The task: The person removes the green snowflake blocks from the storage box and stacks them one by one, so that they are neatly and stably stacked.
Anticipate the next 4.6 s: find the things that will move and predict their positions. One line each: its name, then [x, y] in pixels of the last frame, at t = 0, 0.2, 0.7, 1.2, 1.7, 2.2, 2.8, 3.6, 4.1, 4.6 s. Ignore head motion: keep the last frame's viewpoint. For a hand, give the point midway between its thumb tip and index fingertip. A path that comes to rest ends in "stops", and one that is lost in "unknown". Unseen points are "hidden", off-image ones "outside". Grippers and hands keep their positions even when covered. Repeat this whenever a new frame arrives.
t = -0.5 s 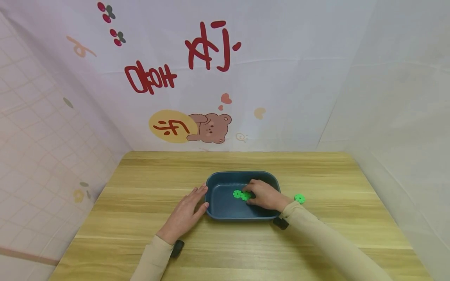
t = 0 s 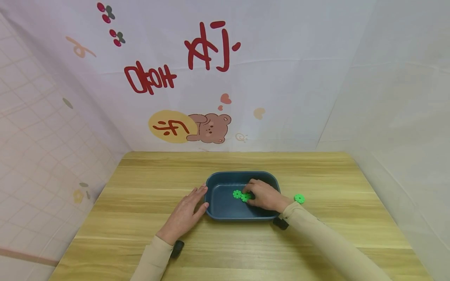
green snowflake block: [248, 196] [248, 195] [248, 194] [259, 193] [272, 192] [284, 192] [297, 190] [300, 196] stops
right hand: [245, 199] [245, 198] [249, 197] [259, 196] [273, 195] [286, 194] [298, 192] [301, 197] stops

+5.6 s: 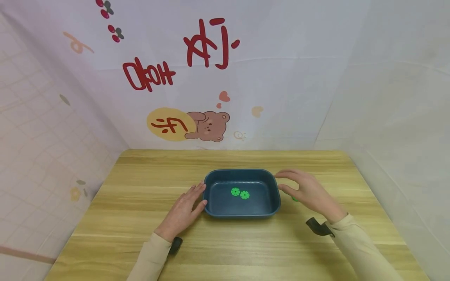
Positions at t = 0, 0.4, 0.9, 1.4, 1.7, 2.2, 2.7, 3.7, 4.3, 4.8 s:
right hand: [278, 184] [262, 182] [247, 183] [238, 186] [236, 188] [235, 190] [233, 195] [229, 197] [230, 196] [229, 192]

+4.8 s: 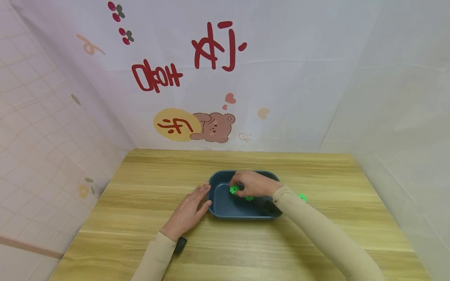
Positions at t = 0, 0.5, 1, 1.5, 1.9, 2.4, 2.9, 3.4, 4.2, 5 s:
green snowflake block: [234, 189] [235, 186] [241, 184] [248, 184] [255, 185] [263, 185] [278, 185] [295, 186] [303, 193] [302, 196]
right hand: [233, 193] [234, 189] [239, 188] [247, 188] [253, 188] [262, 189] [277, 187] [294, 188] [302, 194] [303, 198]

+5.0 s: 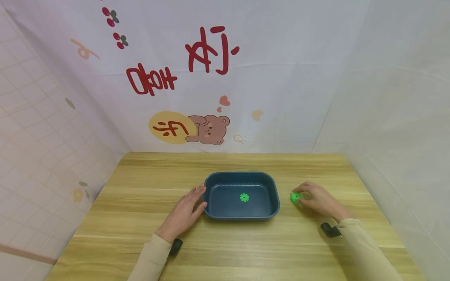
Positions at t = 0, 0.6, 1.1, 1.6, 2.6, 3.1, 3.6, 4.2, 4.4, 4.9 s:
green snowflake block: [244, 197] [244, 197] [244, 197] [244, 197] [244, 197] [244, 200] [245, 201] [244, 200] [245, 199] [252, 194]
right hand: [297, 198] [296, 199] [296, 194] [275, 189] [244, 199] [243, 203] [245, 203] [244, 202] [245, 201] [251, 197]

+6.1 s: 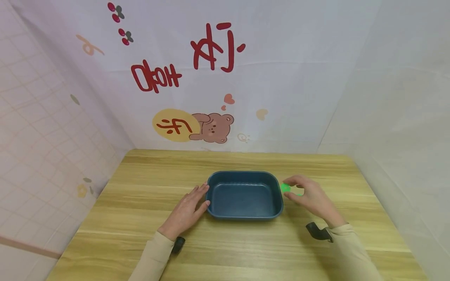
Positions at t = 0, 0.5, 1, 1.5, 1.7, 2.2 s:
green snowflake block: [285, 188] [297, 189] [301, 192] [300, 196] stops
right hand: [285, 189] [296, 191] [301, 194] [302, 198] stops

